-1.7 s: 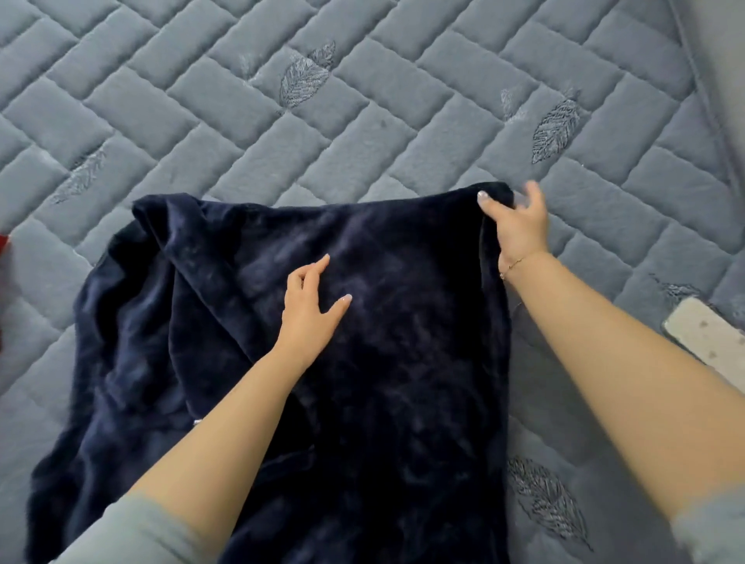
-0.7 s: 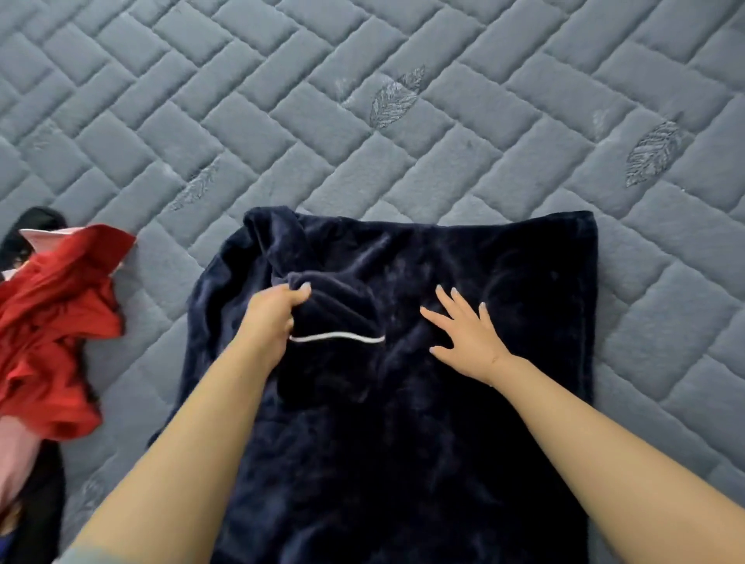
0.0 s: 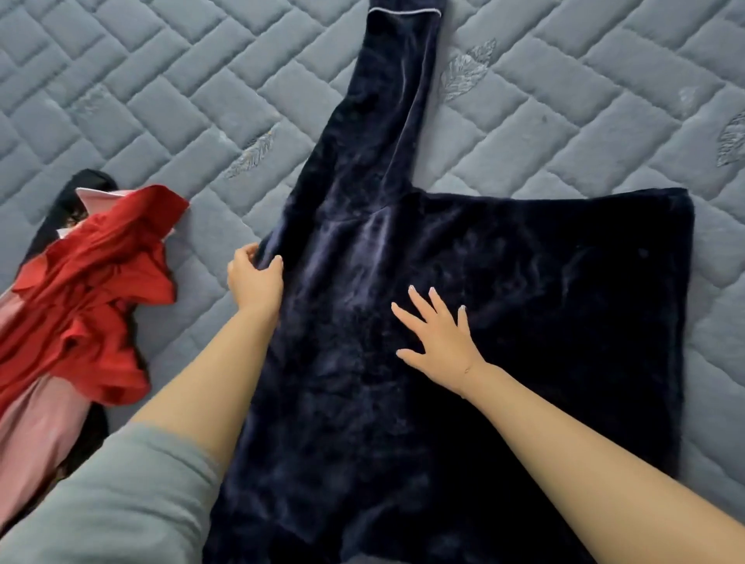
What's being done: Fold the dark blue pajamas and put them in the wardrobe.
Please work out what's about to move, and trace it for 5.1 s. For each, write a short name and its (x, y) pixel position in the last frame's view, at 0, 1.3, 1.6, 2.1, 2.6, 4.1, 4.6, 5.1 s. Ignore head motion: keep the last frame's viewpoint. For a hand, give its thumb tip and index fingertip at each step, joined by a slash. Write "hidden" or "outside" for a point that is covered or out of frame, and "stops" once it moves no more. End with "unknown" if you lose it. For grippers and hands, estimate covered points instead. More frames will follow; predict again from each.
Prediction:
dark blue velvet pajama top: (436, 372) (415, 382) (438, 391) (472, 396) (446, 336) (446, 330) (416, 341) (435, 327)
left hand: (279, 260)/(260, 251) (406, 511)/(392, 463) outside/(458, 516) outside outside (225, 423)/(215, 428) (268, 432)/(262, 418) (310, 349)/(341, 358)
right hand: (398, 348)/(393, 300) outside/(609, 531) outside outside outside outside (526, 386)/(535, 370) outside/(736, 408)

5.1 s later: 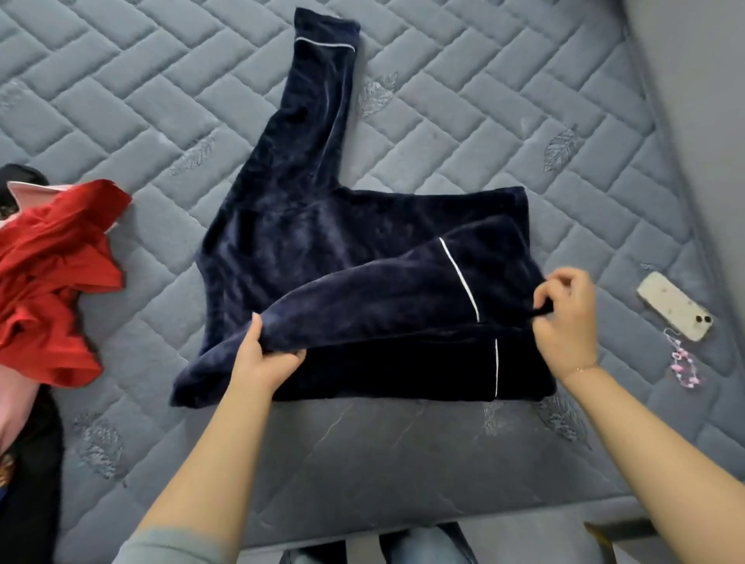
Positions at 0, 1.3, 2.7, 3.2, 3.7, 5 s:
dark blue velvet pajama top: (361, 285) (374, 289) (375, 287) (374, 286) (362, 300) (367, 303)
left hand: (264, 306)/(289, 315) (362, 324)/(352, 294) (381, 230)/(377, 190) (370, 226)/(363, 212) (341, 213)/(345, 197) (264, 287)/(272, 271)
right hand: (547, 322)/(531, 306) (490, 345)/(517, 317) (478, 213)/(465, 184) (512, 239)/(501, 220) (488, 278)/(467, 263) (425, 255)/(407, 247)

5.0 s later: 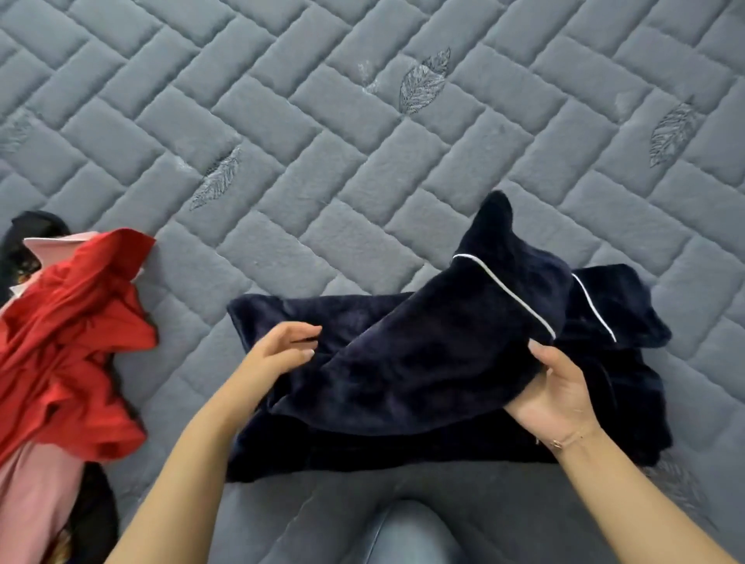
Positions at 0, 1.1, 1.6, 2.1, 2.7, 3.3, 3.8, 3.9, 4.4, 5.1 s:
dark blue velvet pajama top: (436, 372) (449, 366) (439, 372) (472, 380) (483, 388) (357, 394) (312, 393) (321, 384) (329, 403) (408, 471)
left hand: (312, 361)/(320, 339) (365, 347)/(350, 339) (523, 412)/(519, 335) (584, 420)/(564, 355) (593, 349)/(582, 336) (241, 372)/(285, 367) (253, 398)/(246, 387) (257, 410)/(246, 397) (266, 459)/(268, 452) (300, 513)/(262, 466)
right hand: (531, 342)/(496, 317) (644, 354)/(594, 347) (608, 319)/(612, 323) (650, 371)/(669, 371) (678, 321)/(610, 325) (319, 352)/(303, 347) (322, 407)/(307, 391) (312, 431)/(306, 397) (295, 500)/(319, 424) (471, 410)/(476, 388)

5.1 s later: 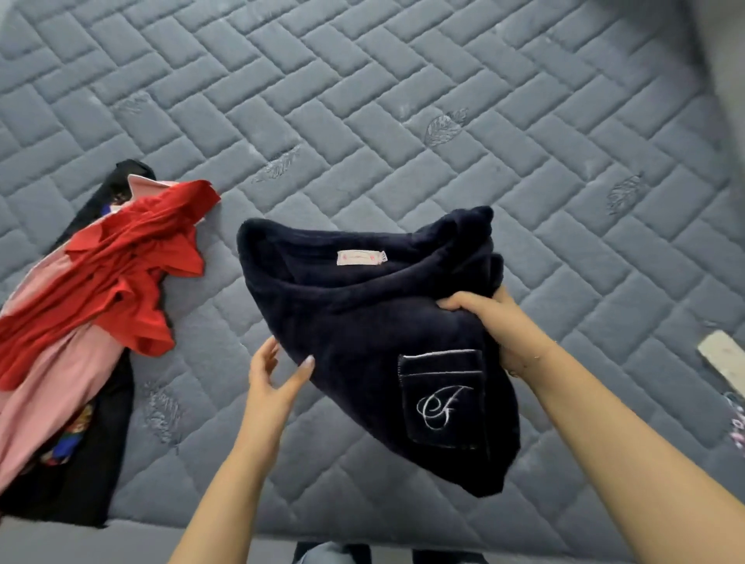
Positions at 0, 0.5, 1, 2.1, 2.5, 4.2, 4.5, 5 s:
dark blue velvet pajama top: (390, 337) (425, 371) (427, 381) (386, 485) hidden hidden hidden hidden
left hand: (311, 356)/(286, 335) (379, 388)/(373, 390) (378, 407)/(375, 409) (232, 504)/(266, 496) unknown
right hand: (438, 301)/(444, 286) (485, 351)/(487, 349) (499, 409)/(505, 410) (384, 401)/(384, 400) unknown

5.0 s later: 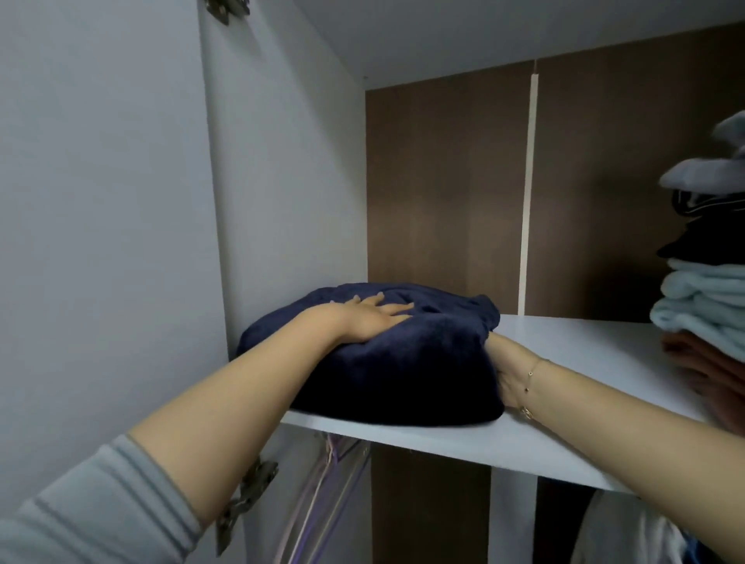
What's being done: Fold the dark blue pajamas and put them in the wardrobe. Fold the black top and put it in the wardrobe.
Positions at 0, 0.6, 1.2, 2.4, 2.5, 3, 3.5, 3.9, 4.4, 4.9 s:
dark blue velvet pajama top: (368, 339) (355, 353) hidden hidden hidden hidden hidden hidden hidden hidden

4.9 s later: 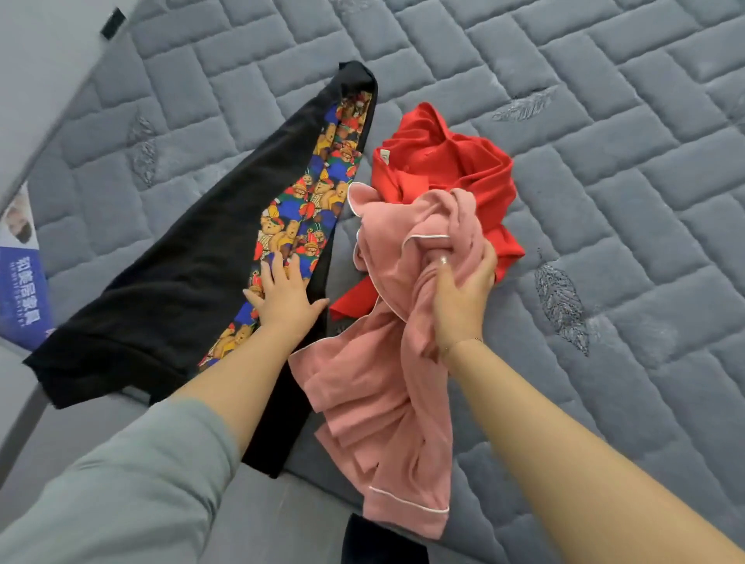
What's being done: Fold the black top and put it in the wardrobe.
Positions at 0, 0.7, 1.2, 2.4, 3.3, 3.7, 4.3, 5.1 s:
pink pajama top with white piping: (402, 343) (450, 425) (450, 425) (450, 425) (450, 425) (450, 425) (450, 425) hidden
black top with bear-print sleeves: (233, 279) (362, 297) outside outside outside outside outside hidden
left hand: (328, 297)/(292, 257) (422, 366)/(414, 340) outside outside outside/(739, 415) outside/(715, 375) outside unknown
right hand: (443, 264)/(477, 243) (514, 219)/(431, 230) outside outside outside outside outside unknown

